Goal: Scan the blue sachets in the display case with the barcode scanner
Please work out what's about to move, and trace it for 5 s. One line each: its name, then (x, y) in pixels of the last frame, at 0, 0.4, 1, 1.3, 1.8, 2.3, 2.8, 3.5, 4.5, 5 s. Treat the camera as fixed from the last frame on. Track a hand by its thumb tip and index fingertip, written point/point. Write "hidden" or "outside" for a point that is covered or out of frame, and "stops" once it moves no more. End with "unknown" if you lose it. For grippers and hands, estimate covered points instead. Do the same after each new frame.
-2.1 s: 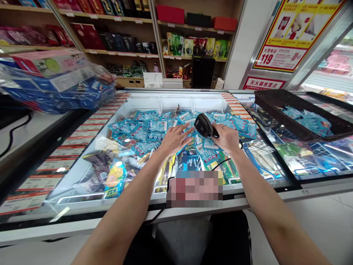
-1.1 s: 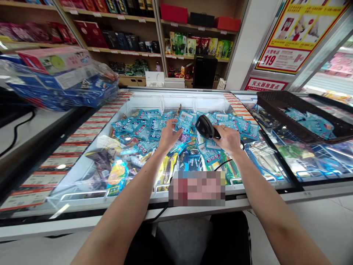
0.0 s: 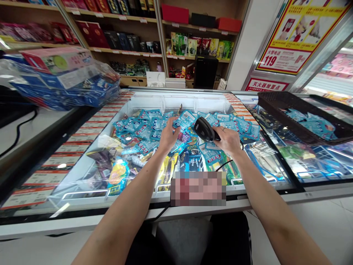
blue sachet: (186, 120) (185, 120) (185, 120) (176, 115) (165, 117) (166, 118) (166, 119) hidden hidden hidden
left hand: (180, 128)/(178, 119) (180, 128)/(178, 119) (179, 127)/(177, 119) (174, 124)/(169, 115) (163, 124)/(157, 115) (169, 124)/(169, 118) (182, 130)/(184, 129) (193, 124)/(185, 124) (184, 124)/(185, 119) (180, 121)/(182, 116)

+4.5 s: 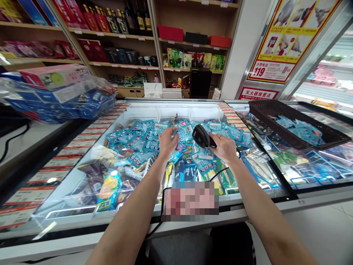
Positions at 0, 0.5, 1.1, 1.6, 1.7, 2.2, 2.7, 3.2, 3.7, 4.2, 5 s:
blue sachet: (184, 132) (182, 130) (182, 130) (179, 128) (174, 125) (167, 131) hidden hidden hidden hidden hidden
left hand: (177, 134)/(178, 129) (173, 132)/(175, 127) (174, 133)/(176, 127) (171, 131)/(172, 125) (166, 130)/(165, 124) (169, 134)/(169, 126) (184, 140)/(182, 139) (183, 142)/(180, 128) (181, 141)/(182, 130) stops

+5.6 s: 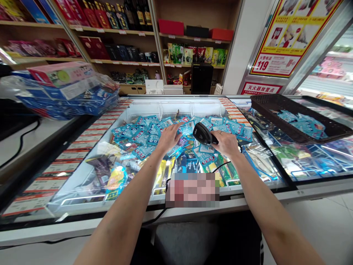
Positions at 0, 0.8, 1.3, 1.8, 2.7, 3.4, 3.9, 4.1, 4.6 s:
blue sachet: (187, 128) (175, 125) hidden hidden hidden hidden hidden hidden hidden
blue sachet: hidden hidden hidden hidden (186, 142) (179, 127) (181, 128) stops
left hand: (181, 134)/(184, 123) (174, 128)/(173, 124) (186, 139)/(185, 140) (200, 157)/(193, 148) (189, 150)/(186, 138) (176, 131)/(175, 122) (178, 132)/(177, 124) stops

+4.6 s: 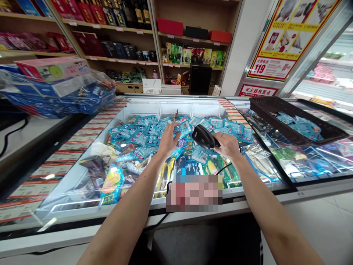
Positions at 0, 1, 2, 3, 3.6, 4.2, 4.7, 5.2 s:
blue sachet: (184, 130) (162, 130) hidden hidden hidden hidden hidden hidden
blue sachet: (200, 154) (200, 154) (186, 134) (181, 129) (181, 129) (176, 127) (175, 129) hidden
left hand: (180, 133)/(181, 125) (183, 137)/(183, 135) (190, 136)/(183, 129) (175, 128)/(173, 127) (175, 128)/(172, 128) (170, 126)/(166, 121) (184, 138)/(186, 135) (179, 138)/(183, 136)

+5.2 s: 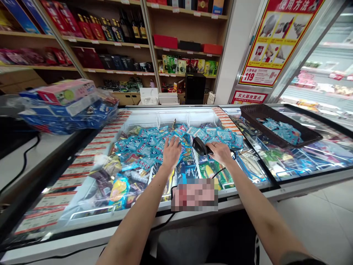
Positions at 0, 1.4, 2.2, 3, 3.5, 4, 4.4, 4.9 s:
black barcode scanner: (201, 147) (206, 145) (214, 134) (208, 139) (206, 141) stops
blue sachet: hidden hidden (201, 145) (188, 137) stops
left hand: (180, 148)/(183, 146) (181, 148)/(179, 147) (205, 150)/(197, 143) (185, 139)/(182, 133) stops
right hand: (210, 151)/(207, 145) (215, 151)/(212, 142) (218, 141)/(220, 135) (214, 144)/(213, 139) (213, 147)/(211, 141) stops

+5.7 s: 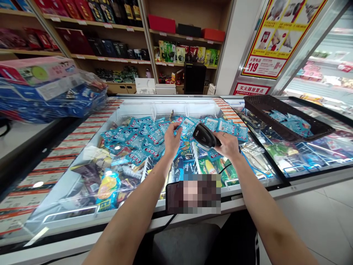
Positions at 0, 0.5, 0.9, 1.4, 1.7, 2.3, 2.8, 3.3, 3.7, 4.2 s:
black barcode scanner: (205, 136) (204, 137) (216, 130) (217, 133) (215, 137) (218, 127) (218, 132) stops
blue sachet: (187, 127) (187, 127) (179, 127) (179, 129) (179, 129) (178, 129) hidden hidden hidden hidden
left hand: (182, 129)/(181, 124) (183, 129)/(183, 125) (176, 129)/(172, 122) (176, 131)/(175, 124) (176, 131)/(176, 124) (188, 136)/(190, 133) (192, 136)/(193, 127) (188, 201)/(192, 158) (191, 194)/(192, 155) (190, 132)/(189, 122)
right hand: (214, 141)/(211, 135) (214, 142)/(211, 137) (222, 137)/(224, 131) (222, 140)/(224, 134) (218, 147)/(218, 138) (224, 137)/(226, 130) (224, 140)/(225, 133) stops

